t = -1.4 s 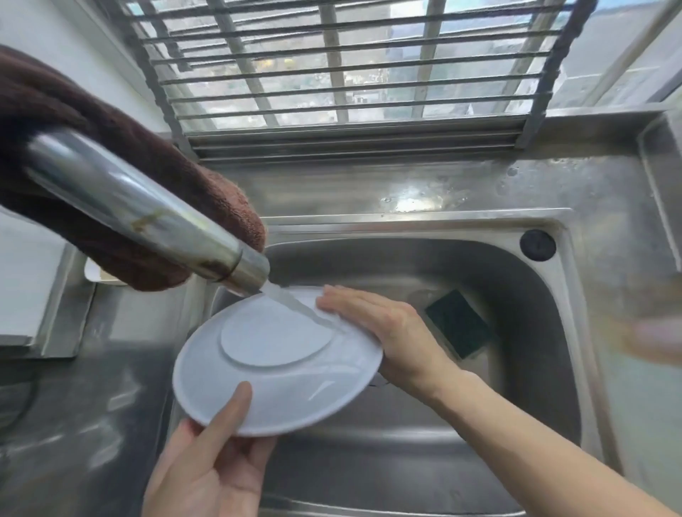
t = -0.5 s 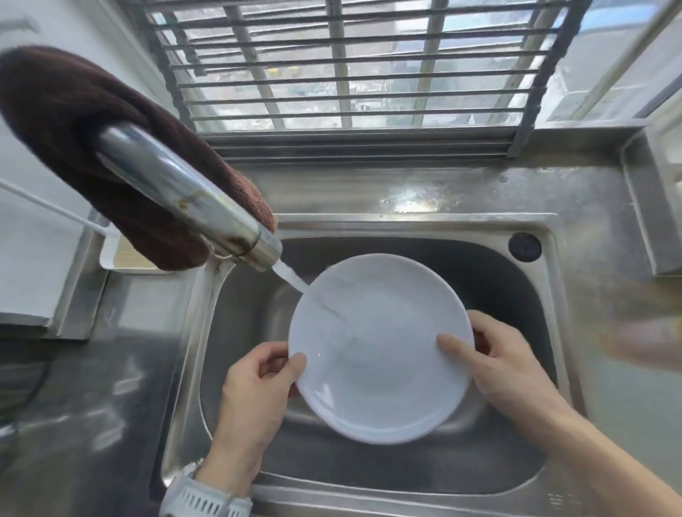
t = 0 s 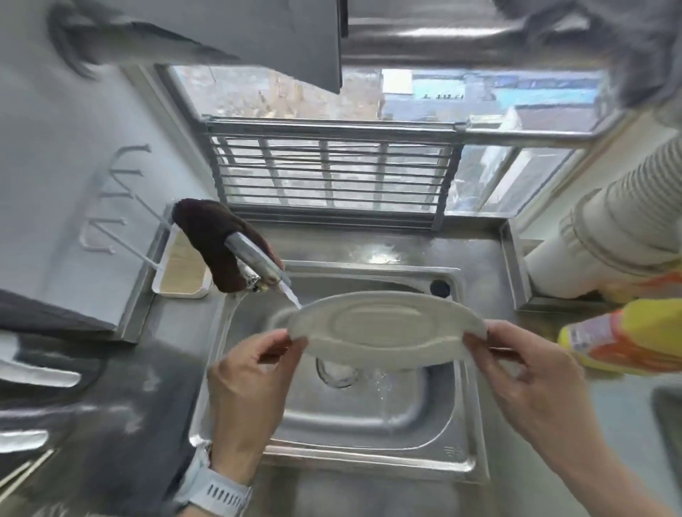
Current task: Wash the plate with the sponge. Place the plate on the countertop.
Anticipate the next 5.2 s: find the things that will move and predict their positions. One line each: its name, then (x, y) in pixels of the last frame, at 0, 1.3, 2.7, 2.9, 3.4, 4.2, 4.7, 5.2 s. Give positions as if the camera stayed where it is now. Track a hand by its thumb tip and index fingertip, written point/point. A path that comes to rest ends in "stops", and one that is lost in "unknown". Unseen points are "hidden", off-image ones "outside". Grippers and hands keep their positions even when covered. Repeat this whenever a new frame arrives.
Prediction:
white round plate: (386, 328) (369, 369) (595, 480) (584, 442) stops
yellow detergent pump bottle: (629, 337) (629, 337) (629, 337) (629, 337) (634, 340) (512, 232) (523, 218) (526, 226)
left hand: (306, 342)/(300, 341) (301, 380)/(297, 371) (552, 446)/(523, 433) (628, 377)/(586, 342) outside (572, 249)/(541, 242) (565, 244)/(551, 230) (482, 298)/(460, 283)
right hand: (468, 341)/(462, 339) (448, 385)/(441, 372) outside outside outside (573, 244)/(540, 219) (571, 199)/(548, 193) (549, 238)/(522, 215)

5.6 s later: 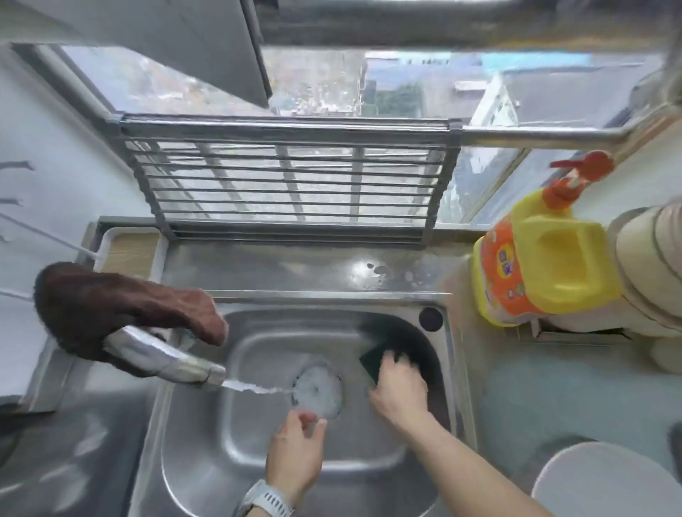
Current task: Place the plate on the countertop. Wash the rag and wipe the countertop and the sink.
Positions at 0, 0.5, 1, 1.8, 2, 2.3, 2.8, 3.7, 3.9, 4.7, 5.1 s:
dark brown rag: (112, 309) (112, 309) (112, 309) (157, 306) (125, 289) (115, 410) (275, 400) (293, 401) (297, 416) (290, 429) (292, 418)
green sponge: (379, 360) (369, 345) (398, 268) (413, 270) stops
left hand: (321, 420)/(314, 419) (313, 421)/(302, 425) (303, 439)/(287, 436) (83, 340)/(160, 350) outside/(37, 339) outside (223, 393)/(266, 400) (264, 413)/(277, 384) (266, 417)/(282, 390) (279, 381)/(297, 370) (270, 407)/(260, 401)
right hand: (371, 385)/(389, 352) (371, 375)/(382, 341) (413, 285)/(401, 256) (157, 279)/(178, 325) (131, 252)/(163, 237) (190, 401)/(195, 301) (260, 410)/(273, 379) (298, 375)/(296, 372) (270, 417)/(256, 427) (254, 438)/(236, 448) (257, 458)/(276, 433)

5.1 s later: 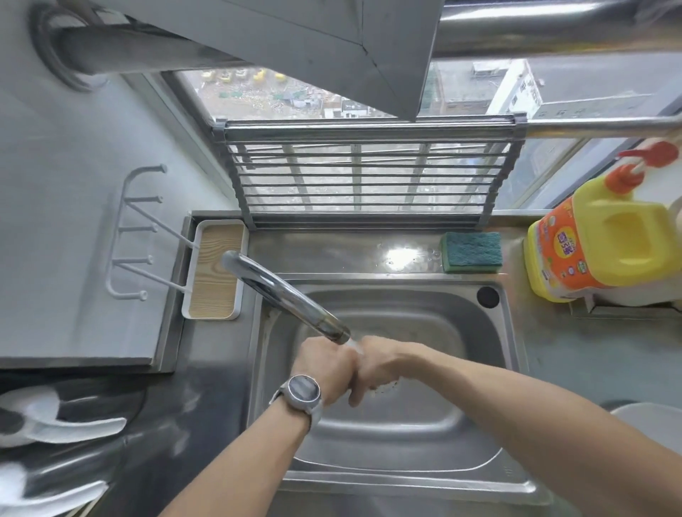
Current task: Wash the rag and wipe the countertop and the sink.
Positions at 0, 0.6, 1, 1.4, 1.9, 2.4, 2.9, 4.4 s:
dark brown rag: (373, 380) (367, 372) (387, 369) (403, 376) (509, 402) (579, 375) (549, 350) hidden
left hand: (351, 371)/(339, 367) (368, 390)/(363, 395) (380, 377)/(384, 374) (361, 378)/(378, 382) (444, 380)/(474, 420) (490, 348)/(487, 341) (523, 361)/(525, 331) unknown
right hand: (351, 409)/(363, 391) (383, 387)/(384, 379) (381, 403)/(396, 367) (452, 373)/(453, 371) (543, 400)/(512, 379) outside (566, 378)/(554, 346) unknown

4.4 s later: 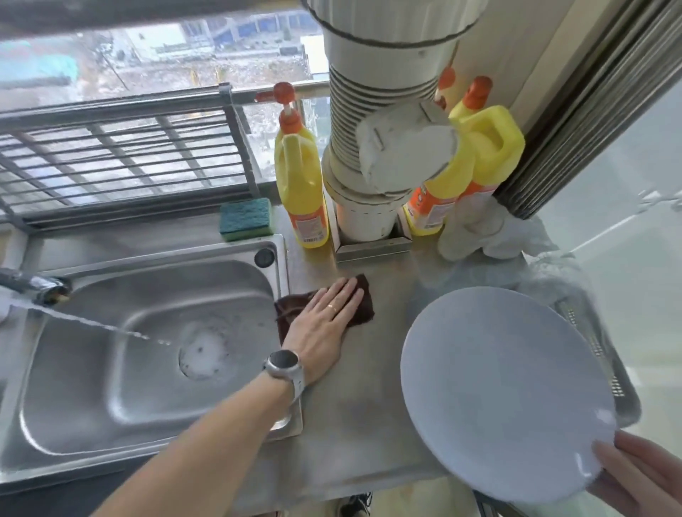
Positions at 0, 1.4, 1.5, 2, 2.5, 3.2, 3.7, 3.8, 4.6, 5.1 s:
dark brown rag: hidden (351, 370) (356, 407) (320, 325) (318, 389) (249, 461) outside outside outside outside

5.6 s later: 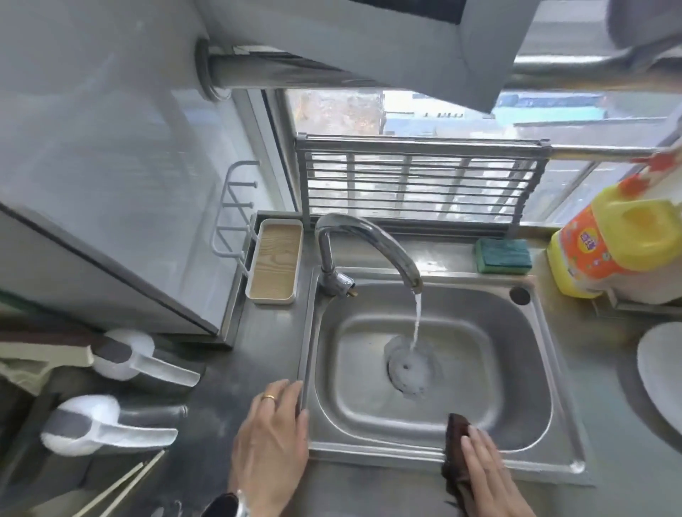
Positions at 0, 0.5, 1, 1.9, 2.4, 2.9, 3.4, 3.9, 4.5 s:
dark brown rag: (459, 458) (436, 268) (445, 261) (459, 251) (511, 294) (510, 432) (329, 349) (392, 424) (347, 417)
left hand: (302, 428)/(297, 396) (318, 388)/(316, 357) (312, 394)/(310, 359) (312, 392)/(309, 359) (313, 388)/(306, 356) (316, 390)/(311, 356) (306, 405)/(303, 376) (345, 406)/(333, 412) (341, 411)/(336, 413)
right hand: (469, 462)/(474, 427) (439, 275)/(436, 241) (340, 259)/(332, 230) (468, 256)/(466, 237) (554, 314)/(518, 287) (516, 446)/(502, 432) (327, 325)/(324, 329) (400, 429)/(401, 438) (330, 401)/(323, 398)

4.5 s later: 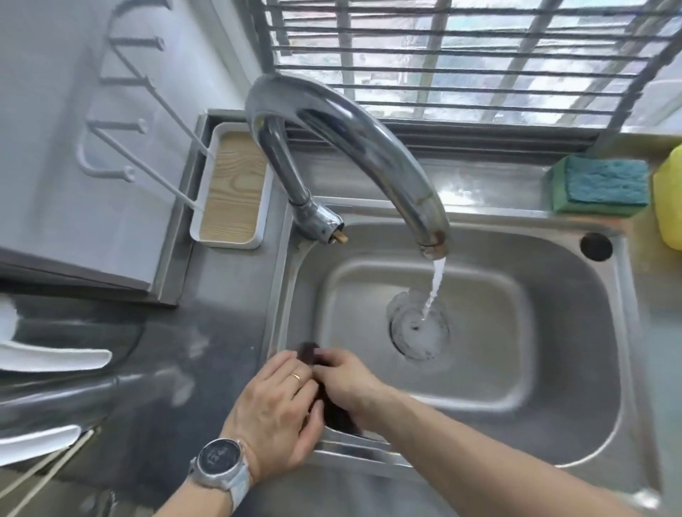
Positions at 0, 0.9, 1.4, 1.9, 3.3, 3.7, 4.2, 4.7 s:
dark brown rag: (328, 397) (524, 410) (454, 246) (458, 255) (447, 369) (398, 358) (449, 290) (414, 402)
right hand: (307, 377)/(300, 371) (510, 433)/(521, 432) (472, 262)/(445, 258) (471, 270)/(448, 263) (460, 394)/(437, 372) (418, 370)/(392, 354) (461, 301)/(427, 283) (427, 399)/(411, 390)

